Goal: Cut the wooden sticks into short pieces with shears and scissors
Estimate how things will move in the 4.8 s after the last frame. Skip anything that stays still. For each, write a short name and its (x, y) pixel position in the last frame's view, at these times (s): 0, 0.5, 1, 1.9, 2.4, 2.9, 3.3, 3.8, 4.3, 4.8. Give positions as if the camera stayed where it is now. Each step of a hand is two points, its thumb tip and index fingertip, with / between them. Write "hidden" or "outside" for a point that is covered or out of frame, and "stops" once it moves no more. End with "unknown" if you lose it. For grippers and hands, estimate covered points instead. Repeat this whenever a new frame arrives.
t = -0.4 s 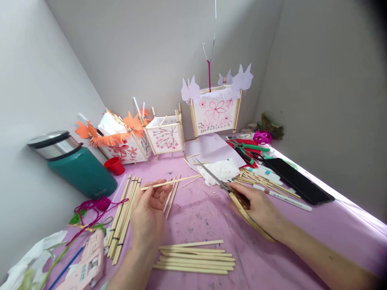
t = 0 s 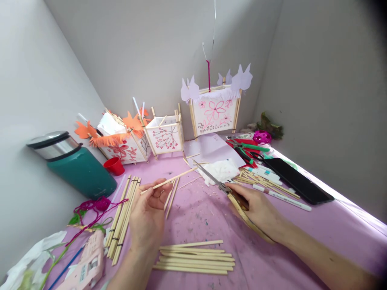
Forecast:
gold-handled scissors: (229, 193) (232, 190) (222, 207) (223, 202) (221, 202) (221, 203) (221, 205) (222, 204) (222, 200) (220, 204)
wooden stick: (169, 180) (184, 189) (173, 230) (179, 226) (179, 226) (181, 230) stops
left hand: (154, 188)/(154, 187) (178, 193)/(176, 191) (189, 194)/(193, 205) (189, 194)/(192, 191) (190, 194)/(192, 188) (194, 198)/(194, 211) (195, 199)/(197, 210) (194, 200)/(195, 193) (191, 197)/(193, 191) (194, 198)/(194, 209)
right hand: (230, 198)/(221, 188) (233, 195)/(224, 187) (229, 210)/(216, 202) (229, 207)/(219, 202) (234, 210)/(219, 190) (233, 211)/(218, 191) (233, 212)/(218, 195) (229, 208)/(220, 200) (231, 209)/(218, 191) (232, 213)/(217, 193)

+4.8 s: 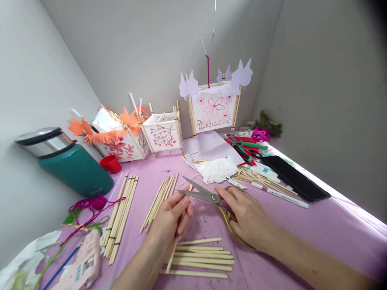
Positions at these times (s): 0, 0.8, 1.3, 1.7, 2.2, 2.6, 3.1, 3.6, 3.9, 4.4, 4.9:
gold-handled scissors: (218, 202) (218, 202) (219, 201) (220, 200) (220, 198) (216, 202) (218, 201) (222, 195) (218, 200) (219, 200) (222, 196)
wooden stick: (179, 230) (178, 230) (178, 231) (176, 229) (177, 228) (178, 230) (178, 231) (178, 229) (178, 227) (177, 230) (180, 216)
left hand: (192, 196)/(192, 207) (192, 196)/(192, 205) (191, 197)/(191, 195) (192, 197)/(192, 188) (191, 196)/(191, 186) (193, 197)/(191, 207) (192, 197)/(192, 191) (190, 196)/(192, 185) (188, 194)/(189, 185) (187, 196)/(191, 188) (188, 194)/(190, 191)
right hand: (230, 211)/(215, 191) (229, 209)/(216, 192) (228, 207)/(217, 196) (226, 205)/(219, 200) (228, 205)/(216, 189) (229, 213)/(214, 189) (225, 205)/(218, 200) (227, 201)/(218, 193) (229, 207)/(215, 191) (227, 205)/(216, 195) (223, 199)/(216, 209)

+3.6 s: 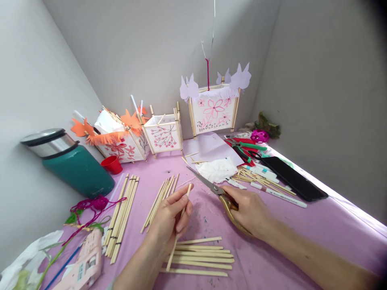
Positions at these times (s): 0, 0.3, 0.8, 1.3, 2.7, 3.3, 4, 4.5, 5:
gold-handled scissors: (222, 195) (218, 201) (219, 200) (222, 196) (215, 203) stops
wooden stick: (179, 228) (179, 226) (178, 229) (179, 215) (179, 227) (181, 232) stops
left hand: (191, 195)/(193, 186) (189, 194)/(190, 185) (188, 196)/(192, 189) (189, 194)/(191, 192) (188, 193)/(187, 196) (194, 197)/(193, 209) (194, 198)/(193, 208) (192, 195)/(195, 190) (190, 194)/(190, 194)
right hand: (227, 201)/(218, 194) (229, 207)/(216, 191) (227, 206)/(216, 195) (223, 199)/(216, 209) (223, 217)/(216, 197) (218, 219)/(215, 199) (216, 212)/(216, 203) (216, 208)/(217, 201) (219, 210)/(217, 197)

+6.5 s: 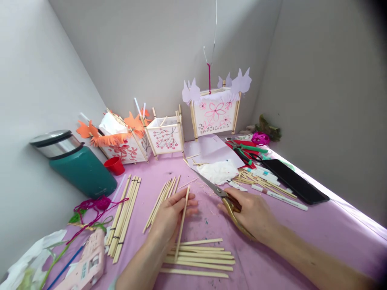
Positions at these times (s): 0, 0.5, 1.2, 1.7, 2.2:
gold-handled scissors: (224, 197) (224, 198) (223, 203) (220, 203) (216, 207)
wooden stick: (182, 223) (204, 233) stops
crumpled white tissue with green patch: (34, 260) (34, 260) (34, 260) (26, 279) outside
left hand: (192, 198)/(191, 191) (180, 186)/(188, 185) (15, 282)/(28, 249) outside outside
right hand: (222, 205)/(224, 202) (224, 206)/(225, 201) (223, 208)/(224, 205) (224, 212)/(220, 197) (226, 217)/(219, 208)

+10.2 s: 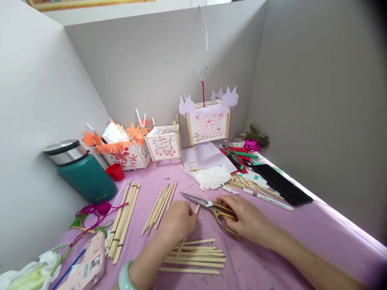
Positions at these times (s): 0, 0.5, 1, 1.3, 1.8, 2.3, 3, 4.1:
gold-handled scissors: (213, 207) (215, 187) (215, 195) (212, 200) (211, 201) (211, 202) (212, 203) (212, 208)
wooden stick: (187, 231) (180, 214) (176, 219) (176, 226) (179, 223) (179, 225) (179, 223) (180, 228)
left hand: (192, 215)/(194, 219) (188, 194)/(191, 191) (186, 196)/(191, 190) (186, 195)/(189, 194) (187, 196)/(189, 200) (187, 197)/(190, 198) (187, 196)/(189, 202) (190, 199)/(193, 209)
right hand: (227, 216)/(217, 206) (210, 196)/(208, 186) (212, 211)/(210, 191) (211, 218)/(209, 193) (211, 216)/(210, 192) (211, 218)/(209, 194) (212, 218)/(209, 196) (213, 219)/(210, 203)

